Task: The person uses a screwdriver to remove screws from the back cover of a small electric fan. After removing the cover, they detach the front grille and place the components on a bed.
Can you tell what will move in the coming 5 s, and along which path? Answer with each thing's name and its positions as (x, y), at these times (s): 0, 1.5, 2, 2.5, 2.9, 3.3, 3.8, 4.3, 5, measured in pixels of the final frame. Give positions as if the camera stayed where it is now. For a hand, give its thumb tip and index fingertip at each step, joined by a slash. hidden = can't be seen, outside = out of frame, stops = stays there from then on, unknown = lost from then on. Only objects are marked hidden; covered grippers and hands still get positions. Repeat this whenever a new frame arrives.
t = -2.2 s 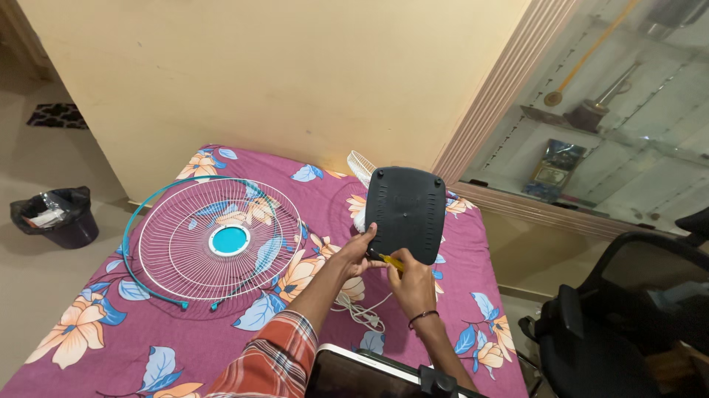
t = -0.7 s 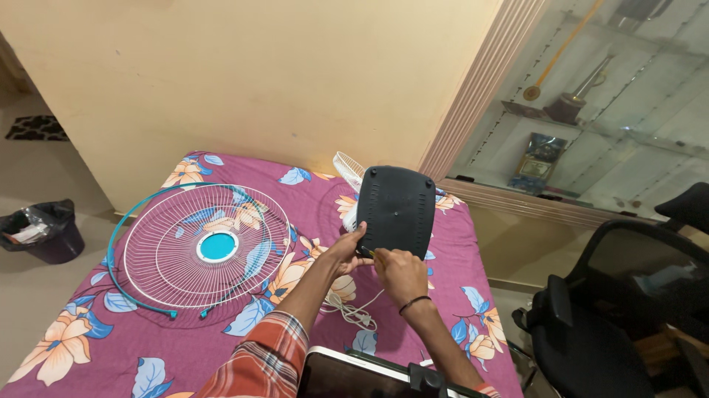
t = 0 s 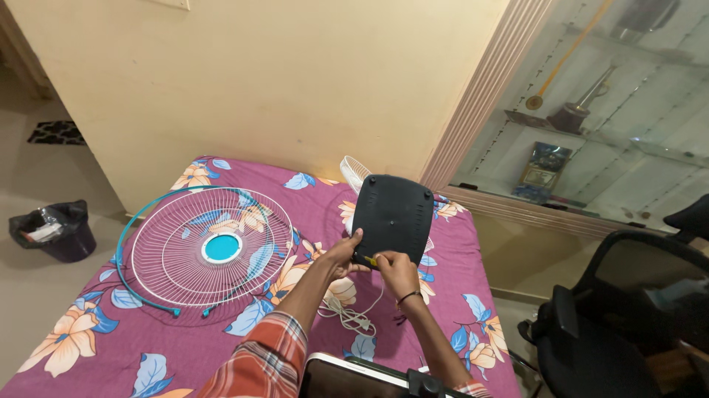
left hand: (359, 229)/(371, 240) (350, 223)/(360, 226) (352, 223)/(361, 227) (352, 222)/(362, 226) (352, 222)/(362, 226) (351, 221)/(361, 226) (353, 222)/(362, 228) (353, 226)/(362, 227) (359, 222)/(370, 227)

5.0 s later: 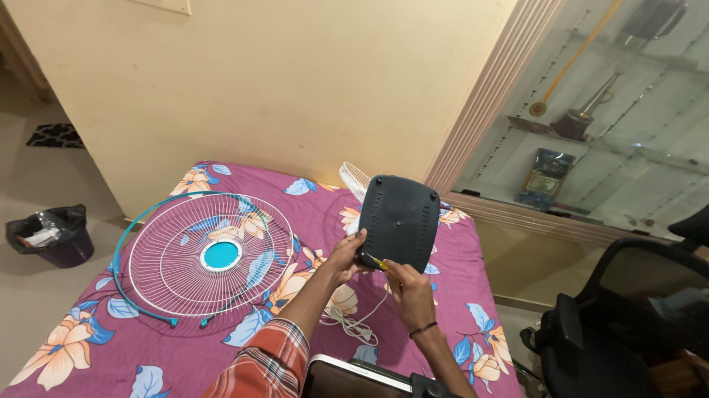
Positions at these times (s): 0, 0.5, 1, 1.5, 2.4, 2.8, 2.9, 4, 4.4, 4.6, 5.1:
yellow-handled screwdriver: (381, 264) (378, 263) (375, 264) (382, 264) (389, 251) (388, 248) (386, 247) (373, 238) (372, 241) (374, 238) (377, 237)
left hand: (363, 229)/(374, 235) (363, 229)/(374, 235) (363, 232)/(374, 238) (362, 238)/(369, 232) (360, 247)/(354, 233) (367, 247)/(353, 231) (365, 245)/(351, 229) (366, 247)/(351, 236) (367, 246)/(354, 233) (367, 244)/(354, 232) (372, 248)/(358, 234)
right hand: (387, 273)/(385, 262) (384, 272)/(383, 261) (375, 264)/(383, 271) (385, 262)/(387, 265) (394, 258)/(396, 249) (395, 258)/(395, 246) (394, 257)/(392, 243) (383, 241)/(377, 236) (369, 236)/(379, 246) (371, 236)/(379, 234) (381, 234)/(386, 235)

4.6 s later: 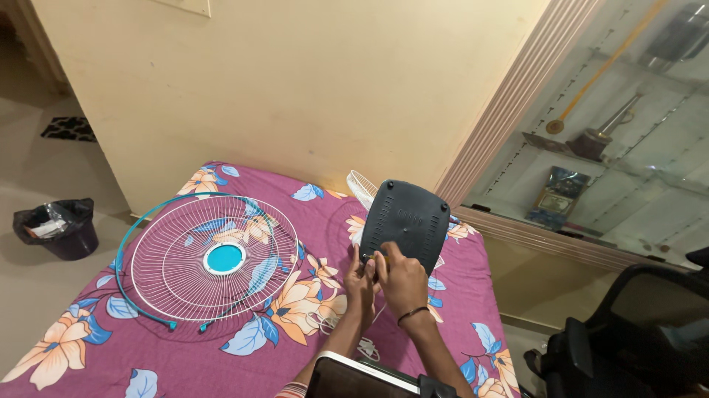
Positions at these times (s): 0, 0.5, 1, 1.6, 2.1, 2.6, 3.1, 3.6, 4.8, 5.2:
right hand: (377, 254)/(385, 252) (387, 253)/(392, 254) (376, 249)/(389, 257) (394, 260)/(401, 252) (386, 261)/(389, 255) (375, 251)/(386, 254) (384, 245)/(391, 252) (391, 243)/(396, 245) (396, 242)/(400, 233) (384, 243)/(392, 241)

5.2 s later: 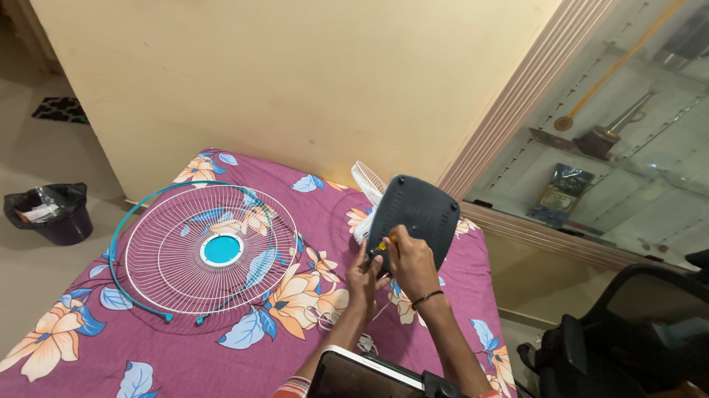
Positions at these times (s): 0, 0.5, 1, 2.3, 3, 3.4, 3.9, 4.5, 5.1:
yellow-handled screwdriver: (385, 243) (390, 244) (394, 247) (388, 255) (391, 251) (386, 256) (387, 254) (397, 257) (389, 256)
right hand: (385, 238)/(393, 237) (381, 237)/(401, 249) (393, 238)/(405, 237) (387, 249)/(398, 253) (394, 253)/(396, 248) (386, 252)/(394, 256) (390, 247)/(396, 256) (399, 261)/(403, 258) (391, 259)/(394, 253)

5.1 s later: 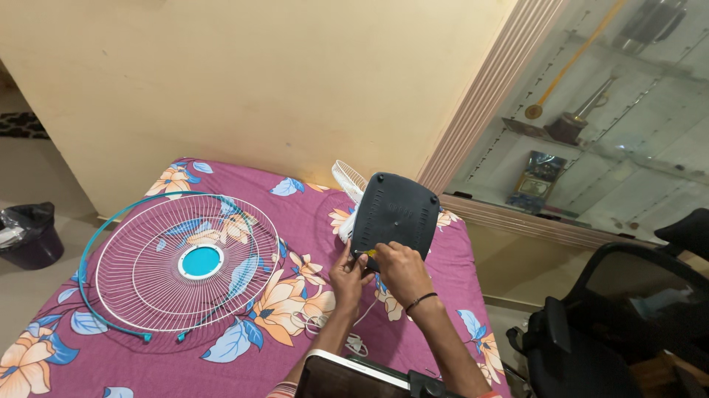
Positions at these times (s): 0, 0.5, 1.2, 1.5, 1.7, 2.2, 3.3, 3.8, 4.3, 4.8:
right hand: (376, 255)/(378, 250) (370, 248)/(377, 259) (376, 254)/(384, 251) (372, 252)/(381, 257) (374, 249)/(381, 254) (370, 258)/(387, 252) (379, 252)/(388, 264) (375, 259)/(382, 257) stops

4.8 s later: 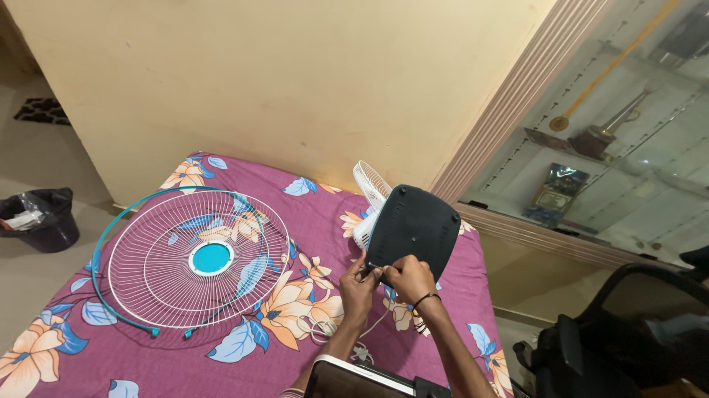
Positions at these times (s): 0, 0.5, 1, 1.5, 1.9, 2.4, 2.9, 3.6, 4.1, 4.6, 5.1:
left hand: (378, 269)/(367, 249) (376, 267)/(364, 249) (376, 269)/(365, 248) (375, 271)/(364, 251) (373, 265)/(363, 247) (368, 259)/(360, 243) (368, 262)/(362, 245) (368, 262)/(361, 244) (384, 258)/(353, 237) (387, 255)/(368, 235) (376, 265)/(362, 239)
right hand: (387, 266)/(390, 273) (384, 271)/(394, 276) (381, 277)/(384, 277) (380, 269)/(382, 275) (381, 269)/(376, 281) (389, 277)/(386, 263) (393, 275)/(384, 262) (388, 275)/(383, 265) (388, 275)/(383, 266) (387, 272)/(386, 257) (381, 264)/(376, 265)

